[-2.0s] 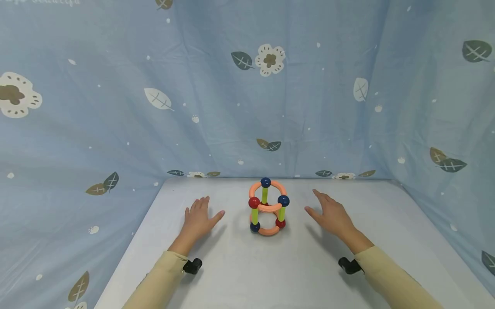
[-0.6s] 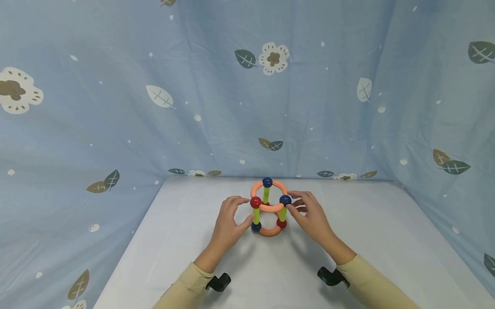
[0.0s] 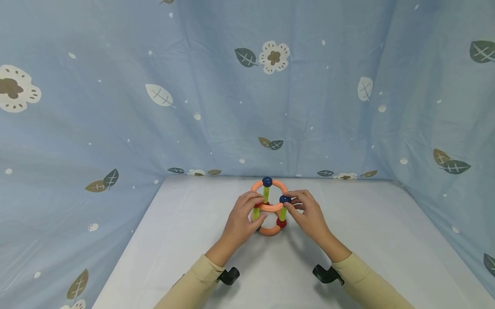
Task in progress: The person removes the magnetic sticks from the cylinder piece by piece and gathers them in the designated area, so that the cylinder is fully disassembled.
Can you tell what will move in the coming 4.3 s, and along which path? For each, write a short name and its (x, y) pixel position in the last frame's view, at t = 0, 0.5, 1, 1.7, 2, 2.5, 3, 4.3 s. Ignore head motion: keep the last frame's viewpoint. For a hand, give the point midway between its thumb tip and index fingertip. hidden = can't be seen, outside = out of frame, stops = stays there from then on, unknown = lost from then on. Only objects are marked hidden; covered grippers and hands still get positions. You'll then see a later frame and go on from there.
curved orange magnetic stick: (271, 208) (272, 208) (272, 208) (272, 209) (270, 212) (264, 215) stops
left hand: (265, 210) (271, 212) (271, 212) (270, 212) (269, 213) (268, 212) (267, 213) (247, 202)

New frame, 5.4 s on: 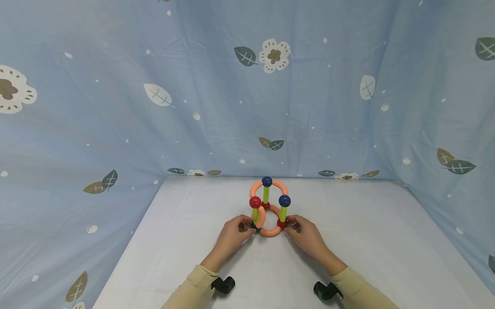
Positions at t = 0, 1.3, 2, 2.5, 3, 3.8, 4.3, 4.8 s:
curved orange magnetic stick: (262, 216) (276, 222) (276, 223) (277, 223) (277, 223) (282, 222) stops
red magnetic ball: (255, 202) (265, 211) (265, 212) (265, 211) (265, 212) (271, 213) stops
left hand: (252, 228) (262, 237) (260, 236) (253, 226) (255, 225) (255, 230) stops

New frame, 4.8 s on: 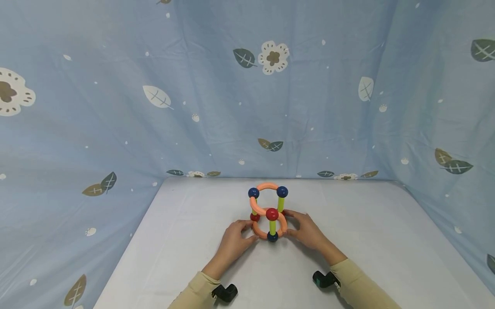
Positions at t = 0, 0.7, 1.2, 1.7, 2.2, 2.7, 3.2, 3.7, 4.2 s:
left hand: (254, 232) (252, 229) (251, 221) (254, 216) (267, 216) (273, 218) stops

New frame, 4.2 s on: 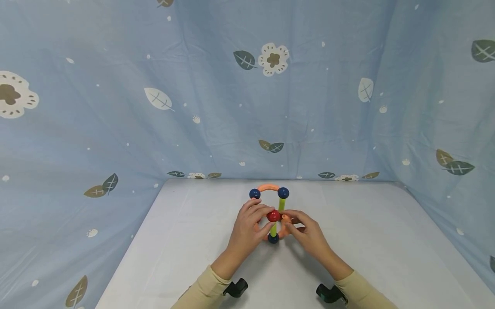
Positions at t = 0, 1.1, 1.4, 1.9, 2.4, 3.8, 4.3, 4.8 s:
curved orange magnetic stick: (288, 222) (318, 222) (324, 222) (328, 224) (329, 226) hidden (330, 227) (330, 227)
left hand: (273, 218) (273, 218) (273, 218) (273, 218) (273, 217) (271, 217) (262, 213) (263, 215)
right hand: (283, 220) (313, 222) (321, 223) (324, 223) (326, 226) (315, 222) (299, 225) (283, 221)

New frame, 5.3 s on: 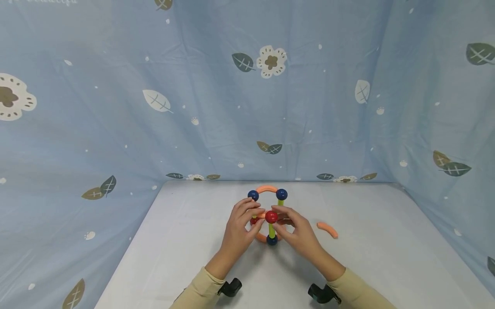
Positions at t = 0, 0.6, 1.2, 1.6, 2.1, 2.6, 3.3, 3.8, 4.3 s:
left hand: (263, 218) (263, 218) (261, 220) (260, 221) (260, 223) (265, 228) (273, 232) stops

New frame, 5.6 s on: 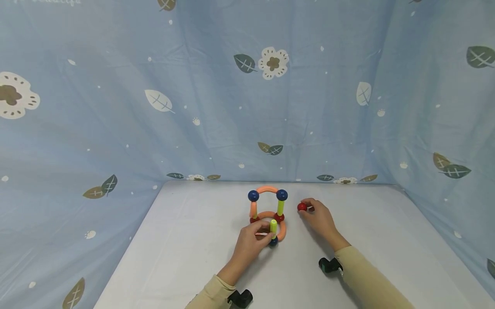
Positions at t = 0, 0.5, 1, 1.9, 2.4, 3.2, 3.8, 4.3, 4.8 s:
right hand: (301, 208) (301, 208) (302, 207) (302, 210) (301, 212) (282, 237) (275, 242) stops

